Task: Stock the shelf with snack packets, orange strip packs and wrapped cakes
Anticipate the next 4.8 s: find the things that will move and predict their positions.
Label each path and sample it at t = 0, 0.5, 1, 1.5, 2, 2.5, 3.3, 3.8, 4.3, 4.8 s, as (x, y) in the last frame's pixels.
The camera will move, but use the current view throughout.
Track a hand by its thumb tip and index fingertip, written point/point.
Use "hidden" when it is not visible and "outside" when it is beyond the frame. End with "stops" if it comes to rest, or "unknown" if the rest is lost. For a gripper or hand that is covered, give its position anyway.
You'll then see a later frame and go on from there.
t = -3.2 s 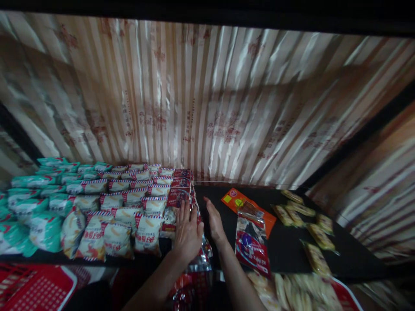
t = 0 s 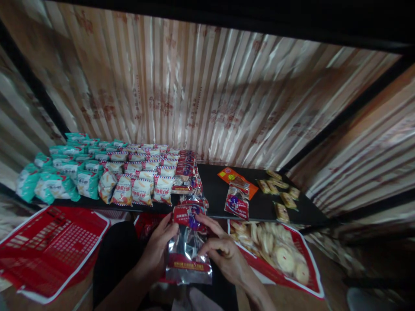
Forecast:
red and silver snack packet: (189, 242) (189, 235) (200, 206) (190, 182) (187, 183) (184, 186) (195, 182) stops
left hand: (177, 223)/(179, 214) (187, 221)/(188, 215) (197, 211)/(192, 204) (188, 198)/(182, 192) (186, 205)/(179, 197) (184, 210)/(180, 200) (199, 198)/(192, 181) (197, 191)/(194, 179) (193, 192)/(190, 179) (194, 194)/(191, 180)
right hand: (203, 243)/(198, 256) (205, 220)/(199, 214) (204, 195)/(202, 191) (193, 174)/(193, 168) (190, 177)/(193, 167) (188, 179)/(189, 170) (200, 175)/(199, 170) (204, 177)/(203, 174) (206, 180)/(199, 179) (206, 181)/(201, 178)

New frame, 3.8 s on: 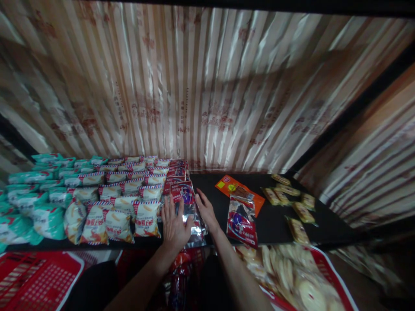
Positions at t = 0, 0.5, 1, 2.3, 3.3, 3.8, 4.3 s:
red and silver snack packet: (185, 203) (183, 202) (183, 205) (170, 218) (180, 200) stops
left hand: (188, 216)/(183, 199) (184, 217)/(179, 200) (185, 220)/(180, 202) (174, 240)/(171, 220) (186, 230)/(182, 209) (192, 226)/(188, 208) (189, 227)/(186, 206)
right hand: (196, 196)/(196, 189) (198, 200)/(191, 196) (198, 201)/(194, 196) (178, 222)/(180, 219) (188, 193)/(189, 194) (191, 194)/(191, 193) (189, 202)/(193, 194)

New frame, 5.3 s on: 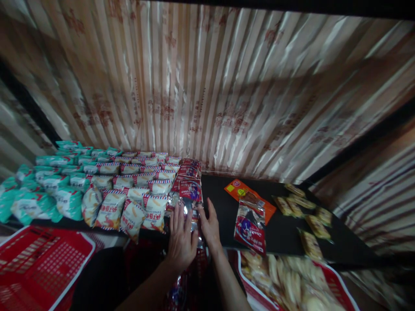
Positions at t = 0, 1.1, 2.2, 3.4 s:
left hand: (193, 230)/(194, 211) (136, 228)/(137, 214) (134, 227)/(138, 215) (128, 219)/(115, 206)
right hand: (201, 207)/(208, 199) (151, 235)/(147, 223) (154, 232)/(148, 221) (138, 226)/(141, 208)

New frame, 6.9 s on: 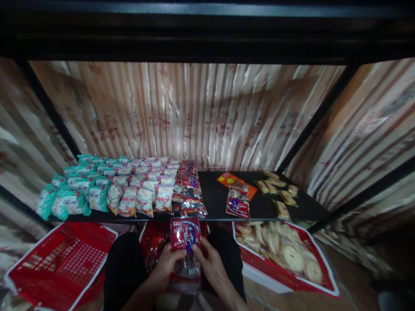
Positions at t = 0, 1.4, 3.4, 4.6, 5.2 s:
red and silver snack packet: (186, 244) (195, 172) (190, 165) (188, 169) (188, 169)
left hand: (188, 251)/(188, 245) (190, 169)/(191, 166) (193, 169)/(197, 168) unknown
right hand: (193, 245)/(191, 241) (198, 167)/(197, 166) (195, 168)/(191, 167) (187, 252)/(185, 249) (189, 251)/(187, 254)

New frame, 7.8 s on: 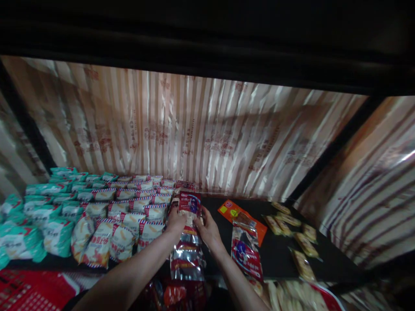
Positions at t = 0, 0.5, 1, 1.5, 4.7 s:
red and silver snack packet: (189, 210) (187, 191) (186, 190) stops
left hand: (186, 215)/(185, 210) (186, 196)/(187, 197) (183, 197)/(186, 200) (183, 201)/(184, 196) unknown
right hand: (197, 217)/(200, 207) (191, 196)/(189, 193) (187, 195)/(188, 196) (182, 191)/(180, 190) (182, 186)/(180, 188)

